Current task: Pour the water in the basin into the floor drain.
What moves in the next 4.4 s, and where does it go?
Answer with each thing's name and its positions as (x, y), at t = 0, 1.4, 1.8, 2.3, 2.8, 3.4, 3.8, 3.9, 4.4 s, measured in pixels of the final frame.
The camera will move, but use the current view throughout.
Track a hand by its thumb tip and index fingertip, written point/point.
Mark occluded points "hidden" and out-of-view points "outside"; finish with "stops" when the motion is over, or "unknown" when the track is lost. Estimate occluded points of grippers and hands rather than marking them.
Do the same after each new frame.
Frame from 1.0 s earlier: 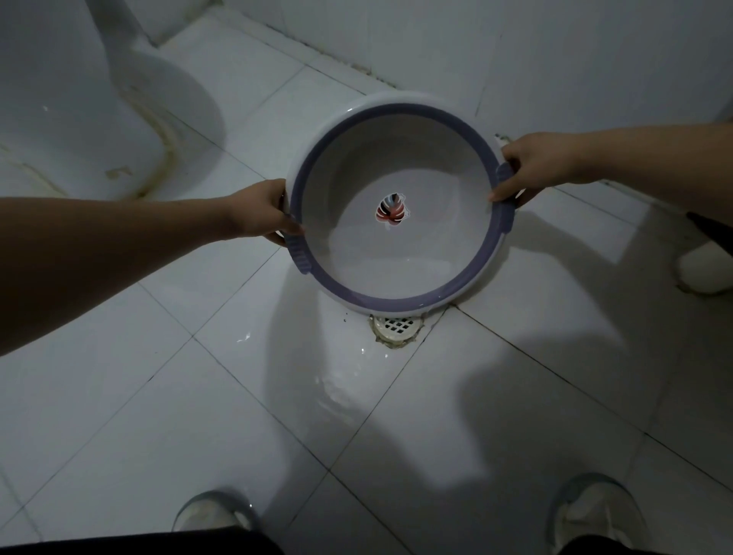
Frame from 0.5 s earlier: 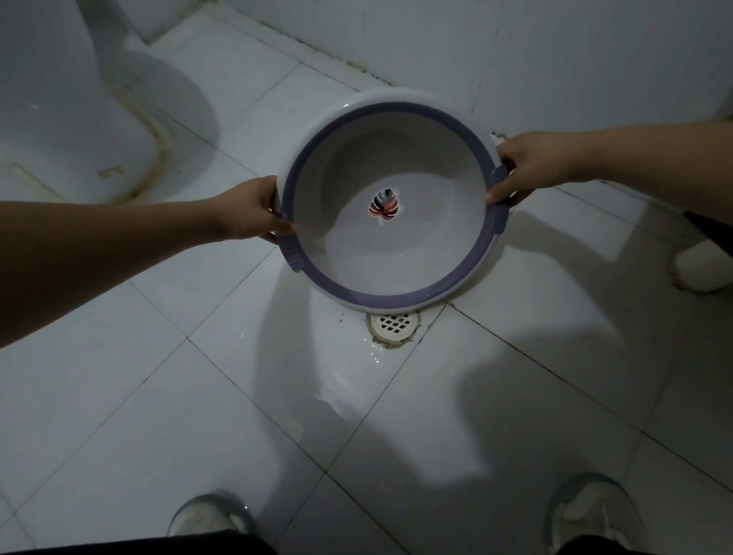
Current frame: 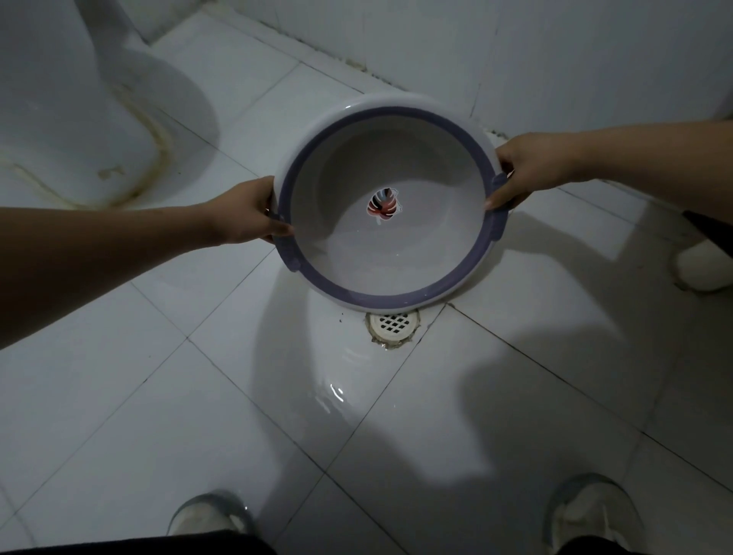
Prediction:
white plastic basin with purple rim: (388, 204) (391, 216) (388, 218) (388, 216) (392, 217) (402, 218) (401, 232) (401, 230) (393, 202)
left hand: (297, 230)/(300, 200) (293, 250)/(287, 251) (290, 259)/(277, 262) (289, 260)/(270, 263) (288, 267)/(258, 267) (299, 296)/(267, 287) (296, 317)/(265, 307) (299, 313)/(277, 305) (294, 237)/(288, 249)
right hand: (483, 206)/(485, 193) (493, 231)/(505, 227) (490, 235)/(505, 232) (494, 235)/(511, 230) (499, 238)/(513, 226) (514, 249)/(542, 229) (517, 256)/(547, 235) (518, 260)/(547, 239) (496, 195)/(508, 193)

